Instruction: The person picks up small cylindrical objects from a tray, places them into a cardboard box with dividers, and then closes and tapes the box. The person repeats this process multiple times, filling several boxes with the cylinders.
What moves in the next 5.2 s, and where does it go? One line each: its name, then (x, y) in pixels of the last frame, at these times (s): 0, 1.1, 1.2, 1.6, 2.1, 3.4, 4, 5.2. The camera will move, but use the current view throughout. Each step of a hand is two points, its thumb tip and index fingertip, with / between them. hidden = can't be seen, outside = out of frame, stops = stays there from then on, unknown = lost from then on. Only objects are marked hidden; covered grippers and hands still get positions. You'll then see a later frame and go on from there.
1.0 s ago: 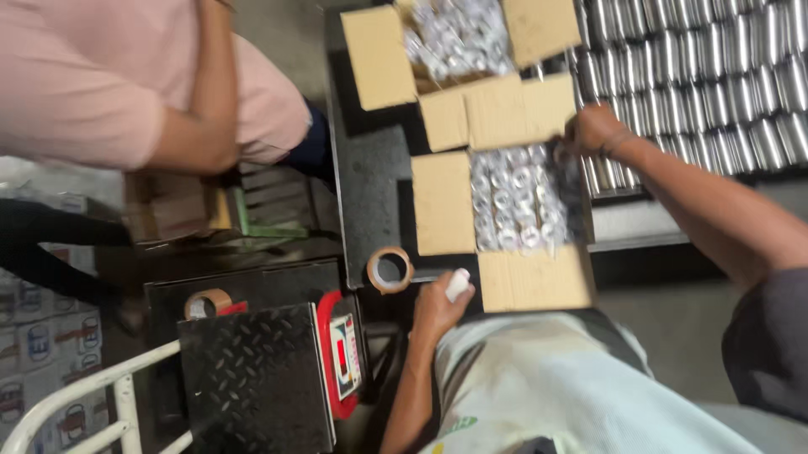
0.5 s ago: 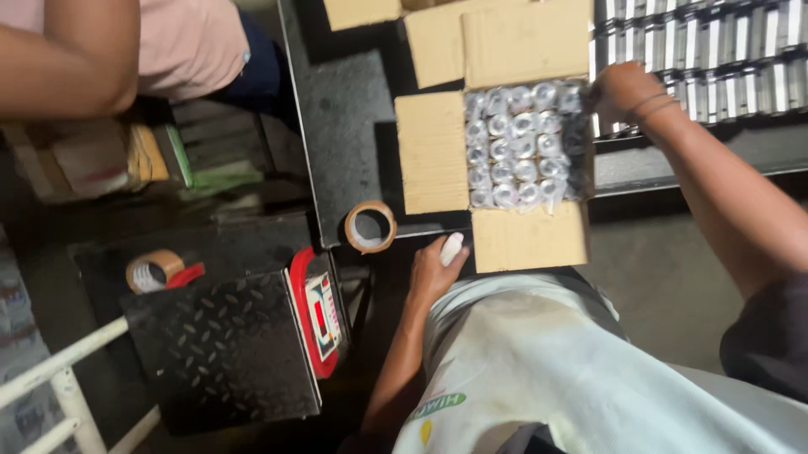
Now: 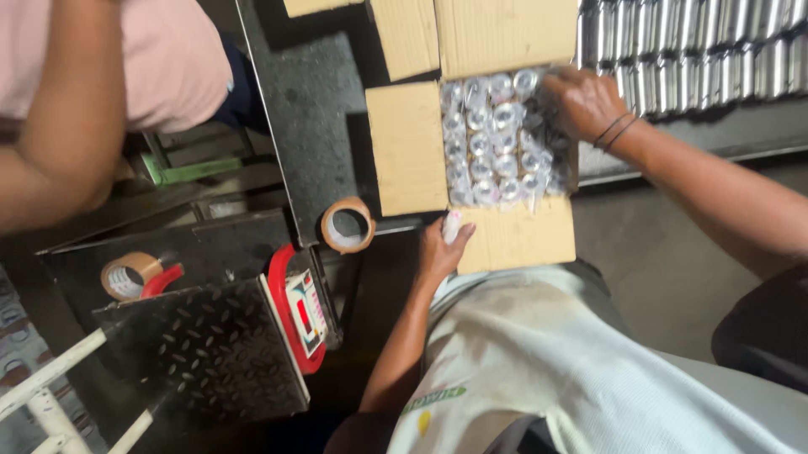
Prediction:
cardboard box with white outside: (508, 139) (496, 161) (489, 177) (484, 192) (487, 189) (493, 193) stops
brown tape roll: (347, 226) (347, 226) (347, 226) (347, 226) (347, 226) (341, 238) (489, 153) (506, 176)
bundle of white plastic bags: (451, 227) (420, 230) (403, 187) (377, 181) (430, 201) (437, 230) (454, 221) (453, 224)
left hand: (474, 225)/(461, 225) (449, 202)/(433, 180) (443, 201)/(405, 181) (418, 194)/(337, 170) (472, 187)/(467, 149) (499, 197)/(491, 165) (486, 197)/(481, 179) (489, 201)/(493, 183)
right hand: (557, 86)/(545, 70) (547, 192)/(549, 199) (525, 186)/(543, 171) (484, 202)/(493, 170) (548, 165)/(546, 141) (366, 240)/(337, 223) (501, 182)/(494, 171) (499, 159)/(498, 144)

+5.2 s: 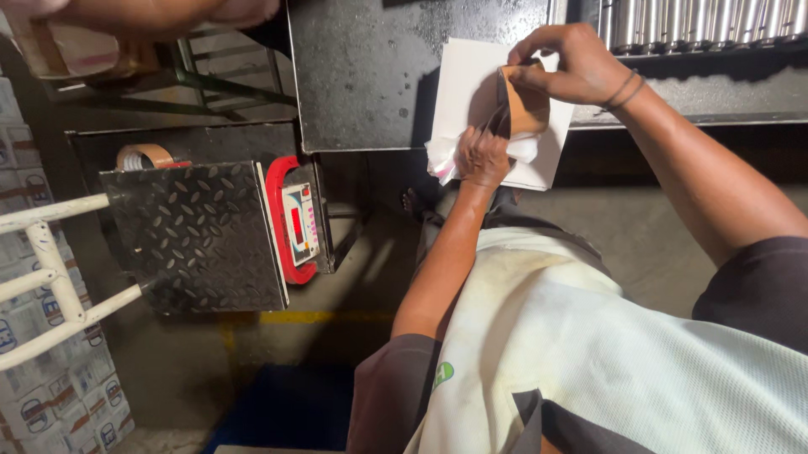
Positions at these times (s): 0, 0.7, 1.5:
left hand: (502, 133)/(508, 113) (503, 131)/(507, 117) (507, 132)/(505, 139)

